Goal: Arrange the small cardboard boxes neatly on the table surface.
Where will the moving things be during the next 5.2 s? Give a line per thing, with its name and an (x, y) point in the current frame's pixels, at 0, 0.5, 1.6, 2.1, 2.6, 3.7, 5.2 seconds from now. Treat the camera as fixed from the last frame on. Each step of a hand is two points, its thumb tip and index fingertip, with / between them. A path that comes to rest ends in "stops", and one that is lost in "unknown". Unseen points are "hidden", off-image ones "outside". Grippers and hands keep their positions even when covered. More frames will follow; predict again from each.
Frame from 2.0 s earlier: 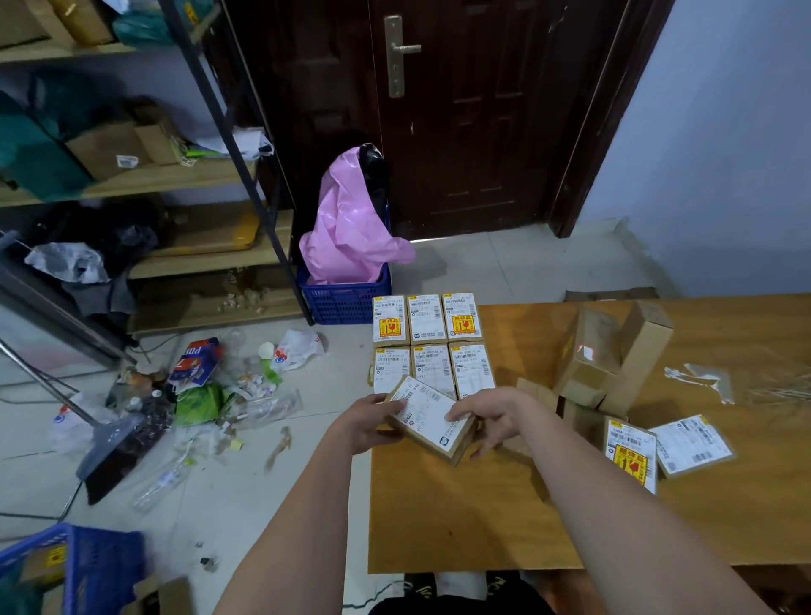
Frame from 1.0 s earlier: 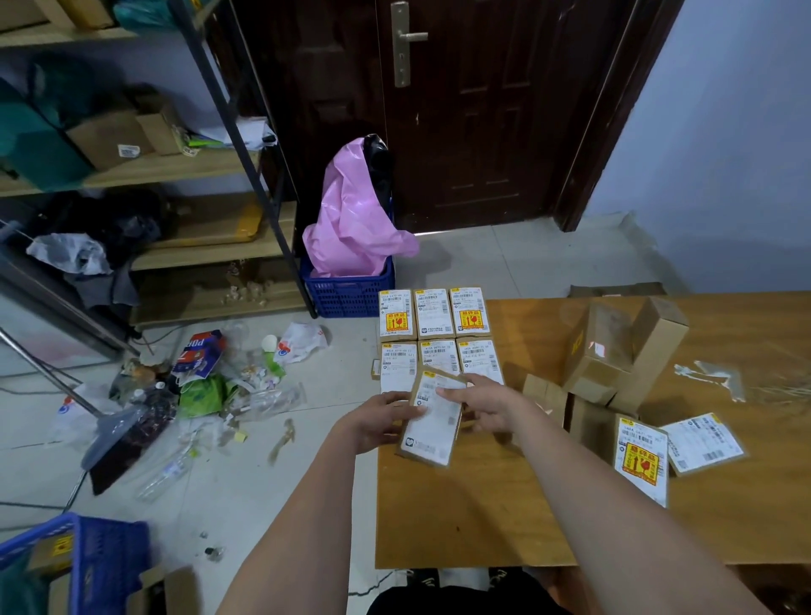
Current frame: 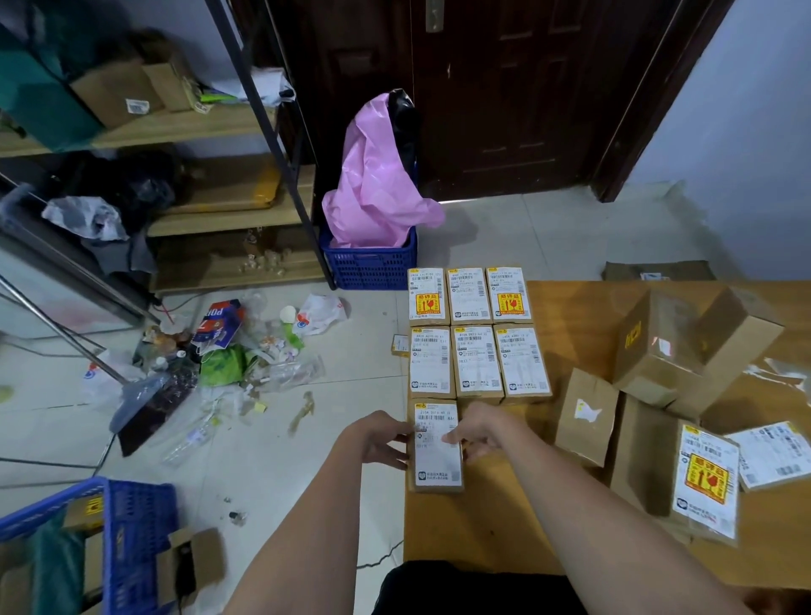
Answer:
small cardboard box with white label: (587, 416) (587, 416) (587, 416) (603, 418) (601, 427) (566, 417) (494, 445)
left hand: (420, 433)/(416, 439) (422, 427)/(420, 433) (516, 361)/(518, 370) (581, 406)/(571, 415) (592, 413)/(562, 409) (535, 373)/(534, 387) (430, 428)/(424, 424)
right hand: (447, 444)/(453, 438) (452, 439)/(456, 435) (558, 392)/(564, 388) (617, 417)/(608, 417) (612, 416)/(613, 430) (558, 401)/(556, 405) (488, 433)/(501, 436)

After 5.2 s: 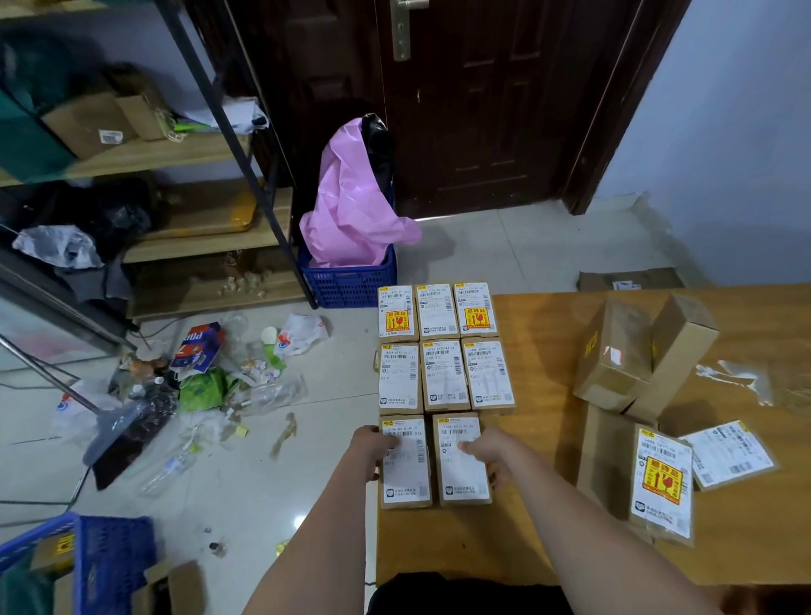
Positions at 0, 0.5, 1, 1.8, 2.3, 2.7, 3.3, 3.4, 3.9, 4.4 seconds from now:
left hand: (399, 445)/(394, 441) (397, 445)/(395, 446) (399, 442)/(395, 439) (398, 401)/(381, 388) (392, 401)/(396, 367) (401, 395)/(392, 361) (394, 385)/(380, 362) (392, 385)/(383, 363) (405, 426)/(377, 439) (396, 452)/(389, 451)
right hand: (455, 446)/(470, 448) (451, 443)/(469, 448) (454, 446)/(462, 448) (460, 398)/(457, 371) (462, 402)/(460, 372) (459, 413)/(448, 363) (485, 385)/(510, 362) (482, 385)/(506, 364) (482, 446)/(486, 457) (464, 462)/(466, 460)

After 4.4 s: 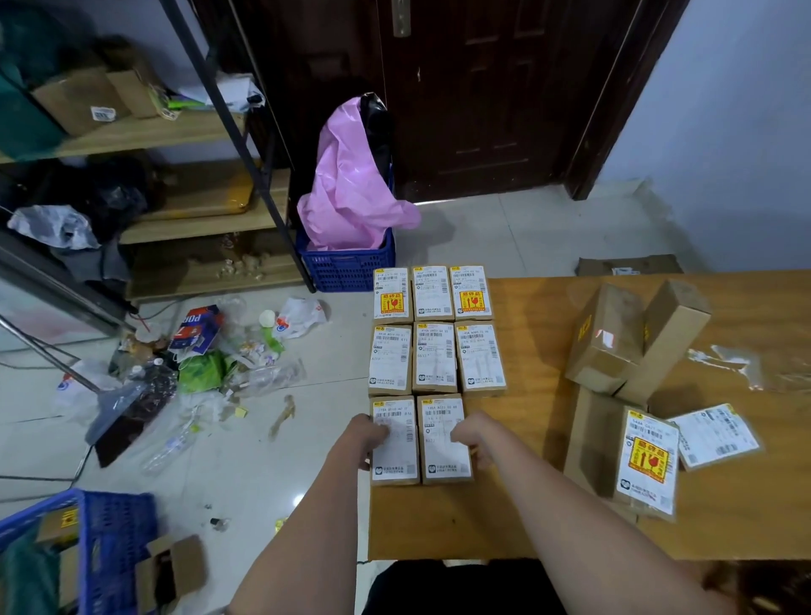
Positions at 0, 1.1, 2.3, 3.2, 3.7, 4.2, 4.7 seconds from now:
small box with white label and yellow fragile sticker: (648, 462) (648, 462) (648, 462) (648, 462) (635, 462) (629, 459) (593, 422)
left hand: (389, 431)/(382, 431) (386, 382)/(373, 367) (404, 427)/(374, 421) (380, 378)/(363, 387) (545, 376)/(545, 392) (629, 434)/(617, 435) (598, 427)/(575, 404)
right hand: (456, 441)/(458, 440) (454, 378)/(455, 374) (464, 437)/(472, 431) (462, 428)/(473, 430) (623, 406)/(654, 403) (633, 444)/(683, 446) (600, 415)/(598, 418)

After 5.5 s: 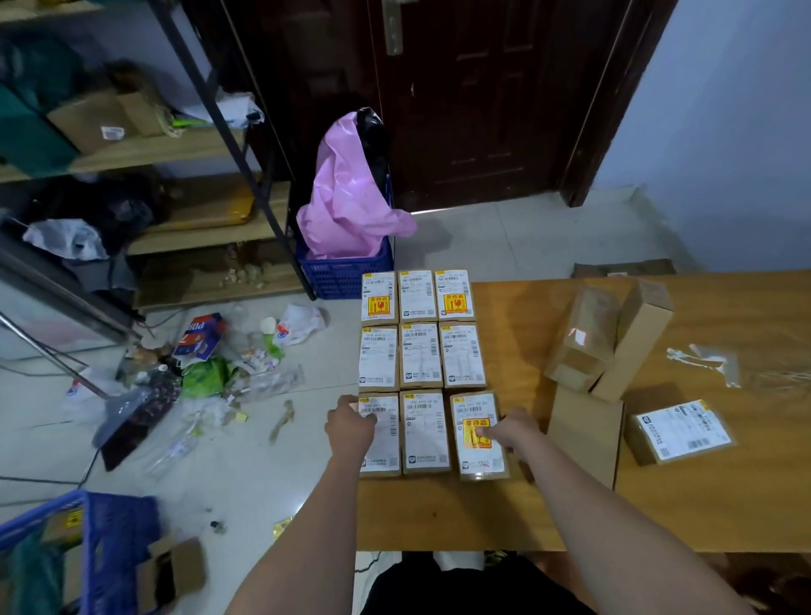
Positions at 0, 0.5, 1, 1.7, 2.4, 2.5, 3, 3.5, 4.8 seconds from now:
small cardboard box with white label: (379, 434) (381, 435) (381, 437) (354, 431) stops
small cardboard box with white label: (424, 431) (424, 431) (424, 431) (426, 412) stops
small box with white label and yellow fragile sticker: (478, 434) (474, 429) (470, 429) (467, 417) stops
flat cardboard box with barcode and fragile sticker: (635, 337) (635, 337) (635, 337) (632, 331) (700, 299) (723, 273) (686, 231) (573, 275) (536, 265)
tape-wrapped cardboard box: (583, 336) (583, 336) (583, 336) (583, 336) (613, 328) (629, 335) (650, 342) stops
left hand: (373, 419)/(359, 406) (373, 419)/(365, 414) (376, 411)/(360, 410) (541, 319)/(529, 305) (644, 345)/(609, 308) (658, 353)/(627, 314) (645, 312)/(610, 275) (559, 292)/(549, 254) (509, 254)/(485, 250)
right hand: (477, 435)/(493, 429) (476, 425)/(484, 426) (478, 426)/(477, 426) (628, 287)/(667, 285) (713, 282)/(758, 264) (732, 274)/(777, 246) (725, 211)/(765, 196) (630, 236)/(629, 250) (570, 232)/(567, 229)

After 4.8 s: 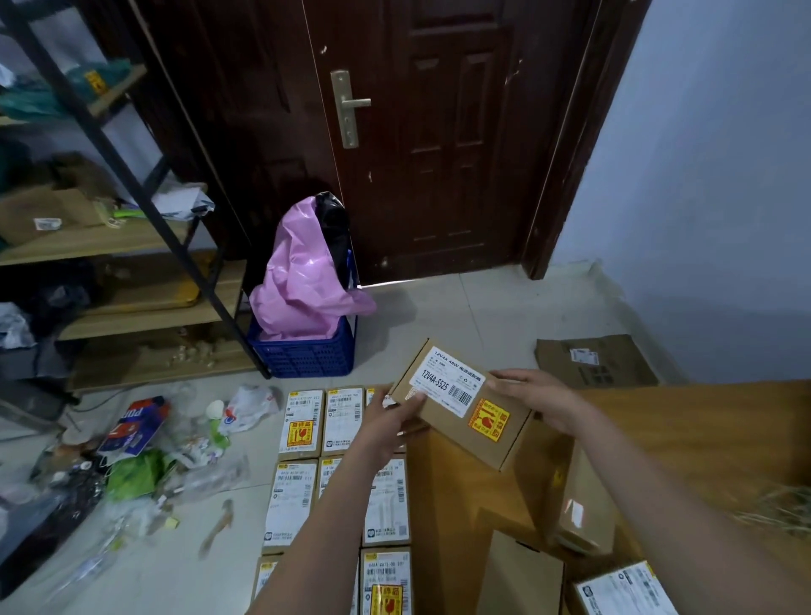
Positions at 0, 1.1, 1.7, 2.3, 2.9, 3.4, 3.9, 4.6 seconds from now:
flat cardboard box with barcode and fragile sticker: (461, 403) (461, 418) (456, 421) (454, 422) (451, 413) stops
tape-wrapped cardboard box: (584, 501) (584, 501) (584, 501) (584, 501) (584, 501) (588, 496) (602, 495) (605, 488)
left hand: (425, 401)/(405, 388) (394, 436)/(391, 388) (396, 437)/(390, 387) (393, 438)/(392, 388) (436, 427)/(430, 391) (527, 492)/(521, 448) (569, 540)/(555, 503) (566, 536)/(557, 502)
right hand: (486, 383)/(489, 371) (485, 404)/(493, 408) (482, 407)/(499, 409) (481, 405)/(495, 406) (488, 405)/(507, 392) (586, 457)/(587, 445) (644, 554)/(657, 536) (591, 520)/(650, 496)

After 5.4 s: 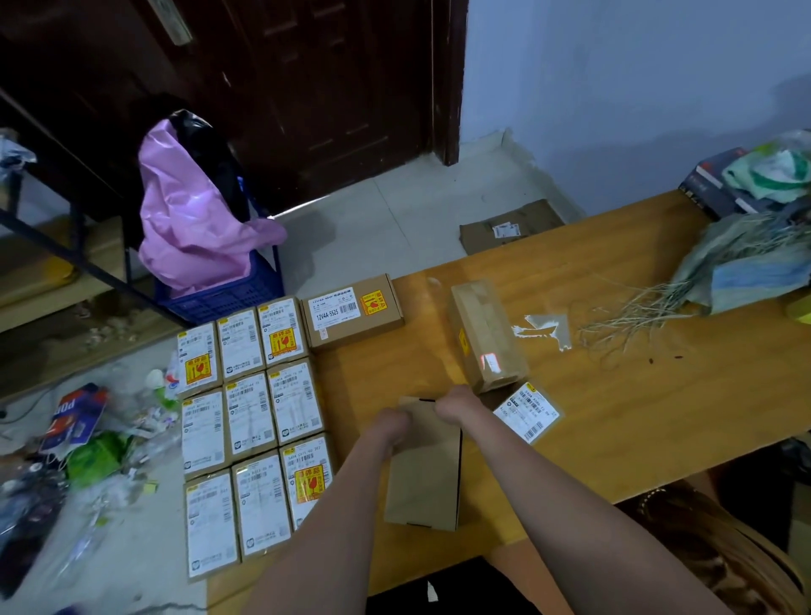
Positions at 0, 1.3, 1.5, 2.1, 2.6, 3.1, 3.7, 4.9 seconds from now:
flat brown cardboard box with barcode label: (424, 463) (409, 436) (411, 432) (406, 437) (398, 412) (395, 390) (371, 382) (388, 363)
left hand: (405, 417)/(399, 424) (377, 403)/(370, 398) (372, 406)/(367, 399) (366, 408)/(363, 401) (347, 407)/(365, 405) (354, 436)/(347, 397) (314, 395)/(317, 404) (334, 393)/(332, 385)
right hand: (441, 404)/(452, 401) (404, 398)/(432, 381) (401, 392)/(431, 377) (395, 394)/(419, 385) (424, 376)/(445, 372) (442, 381)/(440, 388) (407, 375)/(409, 387) (399, 345)/(423, 340)

